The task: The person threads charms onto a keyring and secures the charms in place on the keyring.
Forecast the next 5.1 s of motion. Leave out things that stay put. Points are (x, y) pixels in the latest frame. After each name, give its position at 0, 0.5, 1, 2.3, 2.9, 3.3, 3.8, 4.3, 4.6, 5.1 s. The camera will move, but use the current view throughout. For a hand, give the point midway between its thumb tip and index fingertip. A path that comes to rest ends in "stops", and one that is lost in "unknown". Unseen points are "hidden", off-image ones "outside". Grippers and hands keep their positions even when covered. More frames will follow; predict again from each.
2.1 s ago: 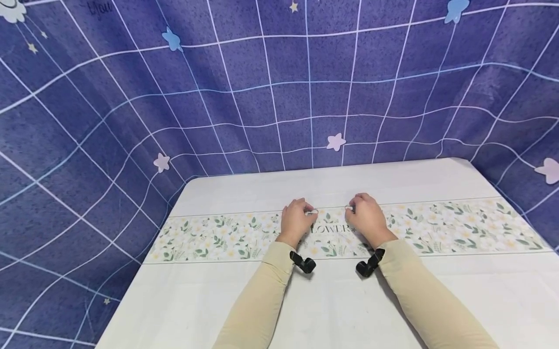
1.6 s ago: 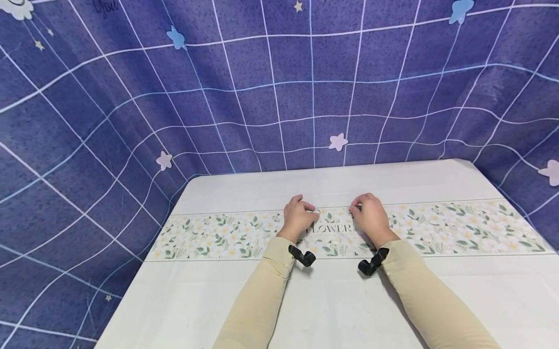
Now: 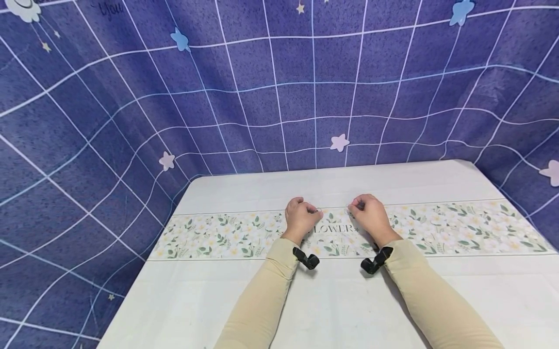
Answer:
silver key on a small keyring: hidden hidden (314, 214) (313, 203) (316, 198) (316, 194) (320, 198) stops
left hand: (312, 214) (310, 211) (310, 206) (310, 192) (312, 185) (313, 182) (319, 185) stops
right hand: (346, 206) (347, 205) (346, 201) (344, 191) (342, 184) stops

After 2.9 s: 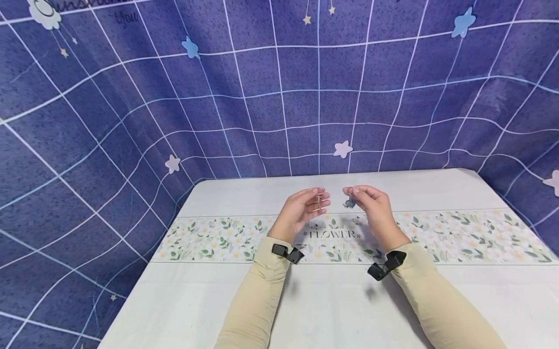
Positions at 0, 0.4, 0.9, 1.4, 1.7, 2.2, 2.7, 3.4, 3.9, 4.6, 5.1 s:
silver key on a small keyring: (319, 203) (319, 198) (323, 203) (326, 204) (326, 204) (327, 204) (332, 203) (332, 203) (333, 204) stops
small blue charm: (349, 204) (348, 202) (349, 202) (348, 202) (347, 202) (347, 204) (346, 208) (344, 211) (343, 212) stops
left hand: (315, 190) (317, 186) (322, 189) (321, 191) (320, 191) (320, 191) (320, 193) (323, 193) stops
right hand: (345, 189) (344, 187) (343, 187) (342, 187) (343, 187) (341, 188) (338, 190) (336, 192) stops

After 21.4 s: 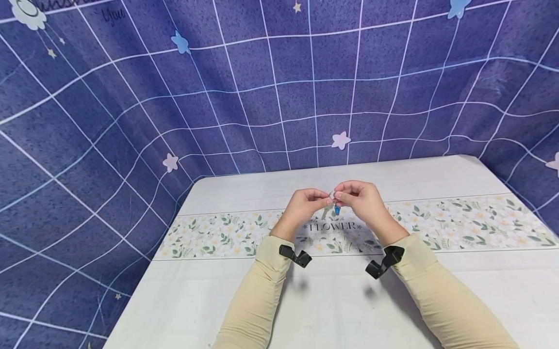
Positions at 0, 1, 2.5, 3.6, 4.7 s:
silver key on a small keyring: (330, 200) (332, 202) (322, 196) (319, 192) (317, 190)
small blue charm: (337, 209) (339, 210) (341, 211) (323, 219) (318, 215)
left hand: (325, 199) (326, 203) (314, 194) (309, 183) (305, 181)
right hand: (330, 193) (331, 192) (333, 194) (318, 204) (313, 214)

